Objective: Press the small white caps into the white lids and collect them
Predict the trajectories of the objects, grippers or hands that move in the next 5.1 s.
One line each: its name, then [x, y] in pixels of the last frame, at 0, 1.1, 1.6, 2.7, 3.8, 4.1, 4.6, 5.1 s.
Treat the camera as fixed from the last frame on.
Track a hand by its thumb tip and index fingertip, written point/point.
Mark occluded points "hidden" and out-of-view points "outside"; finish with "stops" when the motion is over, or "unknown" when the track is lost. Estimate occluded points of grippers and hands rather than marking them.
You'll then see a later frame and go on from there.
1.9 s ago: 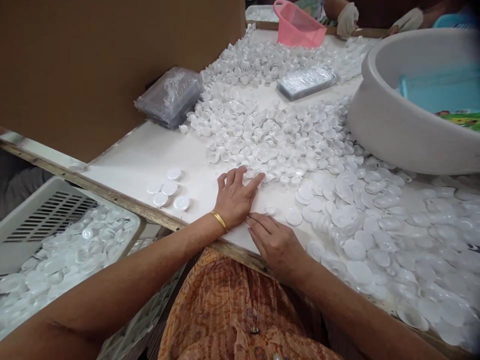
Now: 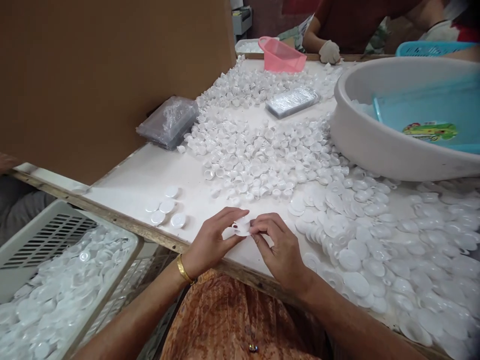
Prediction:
white lid with cap: [241, 227] [247, 233] [193, 232] [182, 223] stops
white round lid: hidden hidden hidden [282, 227] [251, 222] [238, 221] [217, 219] [196, 216]
left hand: [245, 235]/[251, 212] [249, 241]/[251, 229] [193, 229]/[195, 224] [249, 223]/[251, 215] [250, 222]/[250, 219] [254, 204]/[260, 197] [255, 205]/[272, 190] [199, 195]/[195, 181]
right hand: [257, 233]/[250, 234] [256, 240]/[251, 233] [262, 225]/[259, 210] [280, 232]/[280, 228] [261, 237]/[253, 229] [261, 236]/[251, 230] [264, 240]/[252, 228] [302, 220]/[302, 208]

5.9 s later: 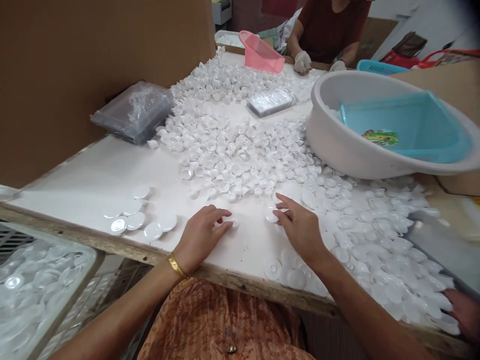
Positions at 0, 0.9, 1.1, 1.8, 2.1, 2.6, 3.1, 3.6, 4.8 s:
white round lid: [272, 215] [234, 225] [235, 225] [233, 223] [233, 223] [228, 223] [228, 224] hidden [228, 230]
small white cap: [233, 222] hidden hidden hidden hidden hidden hidden hidden [236, 232]
left hand: [230, 224]/[231, 217] [234, 219]/[230, 224] [234, 220]/[230, 224] [234, 218]/[231, 221] [232, 220]/[229, 221] [225, 220]/[223, 224] [224, 220]/[223, 218] [243, 191]/[253, 175] [218, 184]/[218, 167]
right hand: [277, 210]/[275, 195] [238, 223]/[236, 214] [238, 222]/[235, 216] [238, 220]/[234, 215] [237, 222]/[233, 214] [230, 233]/[227, 213] [231, 231]/[228, 217] [241, 228]/[241, 211] [231, 237]/[224, 227]

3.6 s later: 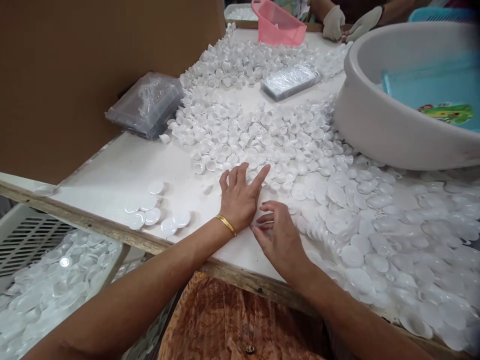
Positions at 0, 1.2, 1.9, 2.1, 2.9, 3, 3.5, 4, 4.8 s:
white round lid: hidden [243, 226] [242, 229] [243, 227] [254, 235] [255, 236] [210, 225] [168, 215] [168, 215]
left hand: [259, 186]/[270, 168] [231, 179]/[231, 160] [235, 180]/[241, 168] [232, 178]/[237, 165] [263, 189]/[264, 163] [247, 189]/[253, 165] [191, 225]/[197, 214] [219, 212]/[225, 206] [244, 222]/[240, 221]
right hand: [256, 227]/[257, 209] [246, 236]/[239, 226] [253, 240]/[253, 211] [251, 232]/[253, 225] [253, 236]/[253, 242] [249, 237]/[252, 246] [257, 227]/[249, 220] [293, 207]/[287, 206] [244, 221]/[243, 219]

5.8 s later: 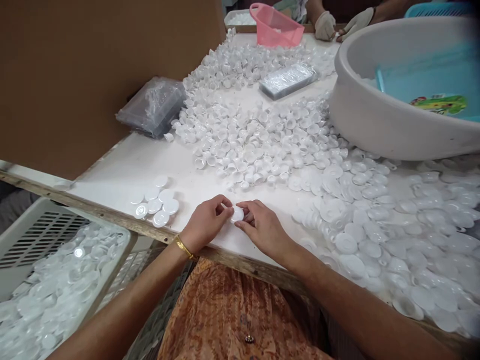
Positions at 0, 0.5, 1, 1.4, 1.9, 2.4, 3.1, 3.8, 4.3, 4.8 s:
white round lid: [237, 214] [236, 214] [236, 214] [235, 214] [237, 212] [239, 212] [241, 216] [232, 209] [243, 212] [250, 212]
small white cap: hidden hidden hidden hidden [246, 214] [245, 214] [245, 216] [237, 210] [245, 214] [251, 214]
left hand: [234, 208]/[233, 208] [242, 185]/[246, 168] [247, 188]/[255, 169] [233, 181]/[232, 162] [230, 176]/[234, 167] [231, 176]/[243, 173] [242, 173]/[256, 170] [234, 176]/[248, 176] [238, 175]/[253, 177] [248, 172]/[260, 166]
right hand: [237, 223]/[235, 206] [238, 228]/[240, 221] [238, 224]/[241, 222] [241, 222]/[244, 219] [246, 221]/[241, 203] [248, 219]/[245, 209] [246, 221]/[245, 210] [243, 219]/[242, 217] [250, 218]/[247, 224] [253, 220]/[253, 227]

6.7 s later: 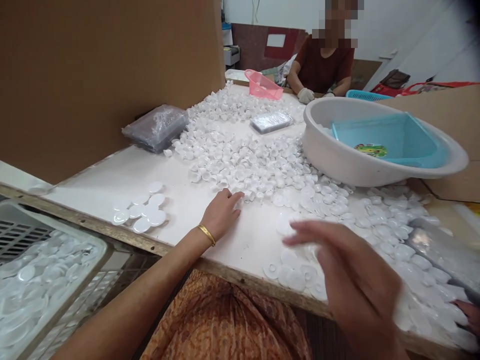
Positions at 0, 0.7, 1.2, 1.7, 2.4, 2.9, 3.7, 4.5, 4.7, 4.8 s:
white round lid: hidden hidden [278, 223] [253, 206] [240, 231] [240, 232] [230, 234] stops
small white cap: [239, 204] [235, 216] [234, 224] [242, 211] hidden hidden hidden hidden hidden hidden
left hand: [237, 211]/[243, 196] [238, 227]/[239, 213] [237, 229]/[240, 223] [240, 216]/[245, 206] [241, 228]/[239, 227] [244, 230]/[241, 230] [232, 231]/[229, 232] [229, 226]/[223, 231] stops

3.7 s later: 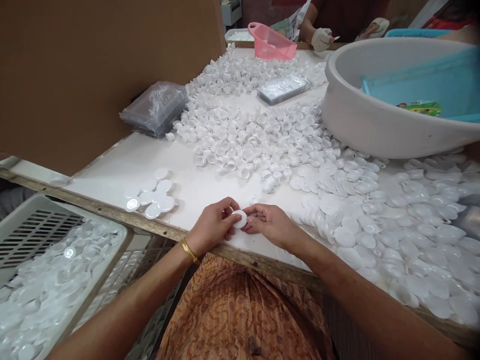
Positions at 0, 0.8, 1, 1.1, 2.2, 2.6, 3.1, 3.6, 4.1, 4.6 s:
white round lid: [239, 218] [236, 215] [237, 214] [236, 217] hidden hidden hidden [198, 217] [199, 218] [181, 197]
left hand: [242, 215]/[239, 216] [238, 210]/[232, 215] [237, 211]/[231, 215] [235, 212]/[230, 212] [221, 187]/[220, 189] [243, 179]/[247, 161] [219, 177]/[217, 158] [211, 173]/[211, 155] [214, 179]/[219, 161] [185, 161]/[183, 149]
right hand: [245, 220]/[240, 217] [246, 221]/[239, 216] [247, 220]/[240, 209] [247, 225]/[237, 215] [231, 232]/[218, 216] [250, 217]/[241, 212] [299, 215]/[294, 207] [222, 233]/[214, 220] [208, 235]/[202, 215] [302, 220]/[296, 210]

